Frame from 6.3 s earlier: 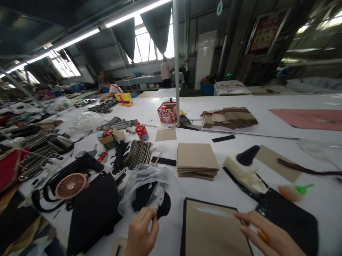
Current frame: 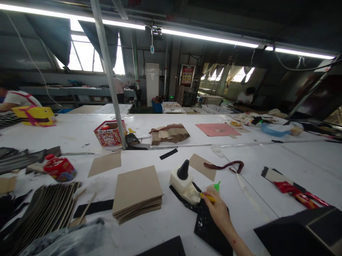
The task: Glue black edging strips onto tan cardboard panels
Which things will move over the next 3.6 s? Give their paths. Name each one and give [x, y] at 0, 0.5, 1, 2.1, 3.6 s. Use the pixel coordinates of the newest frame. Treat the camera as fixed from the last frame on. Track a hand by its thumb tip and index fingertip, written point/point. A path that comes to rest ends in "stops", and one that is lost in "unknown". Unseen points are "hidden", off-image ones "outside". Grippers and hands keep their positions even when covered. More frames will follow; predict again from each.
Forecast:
yellow-handled glue brush: [206, 197] [178, 189] [144, 180] [155, 159] [166, 161]

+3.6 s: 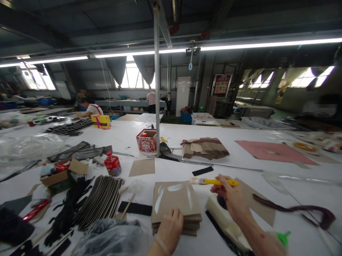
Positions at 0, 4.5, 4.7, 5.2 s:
yellow-handled glue brush: [213, 182] outside outside outside
tan cardboard panel: [175, 199] outside outside outside
right hand: [218, 176]/[217, 179] outside outside outside

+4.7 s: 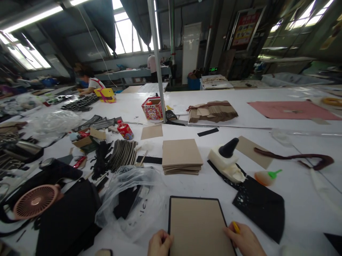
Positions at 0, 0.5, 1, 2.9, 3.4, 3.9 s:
yellow-handled glue brush: [236, 228] [235, 226] [239, 222] hidden hidden [222, 229]
black edging strip: hidden hidden hidden [128, 194] [132, 212] [197, 250]
left hand: [170, 234]/[168, 244] [172, 235]/[183, 221] outside/[200, 221] [139, 196]/[135, 195] [131, 221]/[135, 219] outside/[189, 224]
right hand: [225, 227]/[231, 237] [229, 229]/[231, 234] [231, 219]/[238, 230] unknown

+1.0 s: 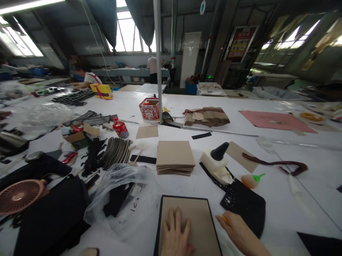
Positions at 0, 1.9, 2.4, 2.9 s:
yellow-handled glue brush: [225, 219] hidden hidden [210, 223]
black edging strip: hidden [120, 193] [124, 208] [186, 242]
left hand: [198, 252]/[190, 219] [130, 194]/[127, 194] [122, 218]/[126, 215] outside/[180, 220]

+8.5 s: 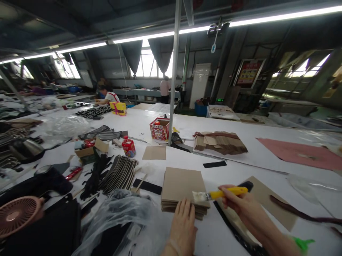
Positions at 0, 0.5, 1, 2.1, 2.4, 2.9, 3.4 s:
yellow-handled glue brush: [218, 194] [175, 178] [193, 165] [181, 169] [192, 160] [268, 211] [292, 254]
left hand: [199, 230]/[195, 207] [195, 207]/[191, 196] [189, 202]/[189, 197] [188, 203]/[188, 194] [189, 204]/[189, 197] [187, 204]/[189, 205] [186, 208]/[188, 207]
right hand: [222, 189]/[220, 190] [174, 170]/[175, 174] [193, 158]/[193, 161] [181, 163]/[182, 166] [191, 157]/[191, 159] [271, 206]/[269, 207] [288, 244]/[282, 245]

